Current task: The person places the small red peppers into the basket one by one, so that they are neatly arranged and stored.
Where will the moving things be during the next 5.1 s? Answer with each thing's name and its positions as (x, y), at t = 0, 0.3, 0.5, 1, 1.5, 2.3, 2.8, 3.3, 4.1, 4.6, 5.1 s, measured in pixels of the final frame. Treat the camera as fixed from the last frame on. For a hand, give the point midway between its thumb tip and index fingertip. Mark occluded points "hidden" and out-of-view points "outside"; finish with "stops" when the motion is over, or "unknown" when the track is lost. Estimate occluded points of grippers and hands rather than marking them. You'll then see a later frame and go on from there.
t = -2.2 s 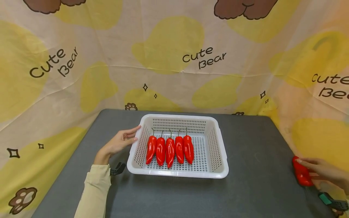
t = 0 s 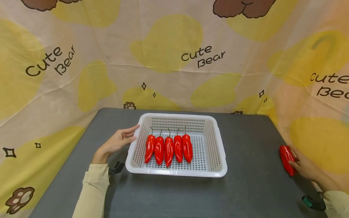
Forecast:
small red pepper: (287, 160) (288, 160) (288, 160) (286, 160) (282, 158) (266, 153) (252, 148) (241, 141) (217, 137) (204, 136) (197, 137)
right hand: (287, 153) (282, 153) (283, 155) (282, 156) (277, 154) (260, 149) (248, 145) (238, 140) (214, 136) (201, 134) (194, 134)

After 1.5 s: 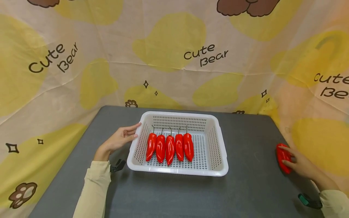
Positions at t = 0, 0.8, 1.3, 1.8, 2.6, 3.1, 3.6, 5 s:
small red pepper: (284, 158) (267, 153) (254, 148) (243, 141) (219, 136) (206, 135) (199, 136) (196, 146)
right hand: (278, 154) (262, 150) (250, 145) (239, 140) (216, 135) (203, 133) (196, 133) (190, 144)

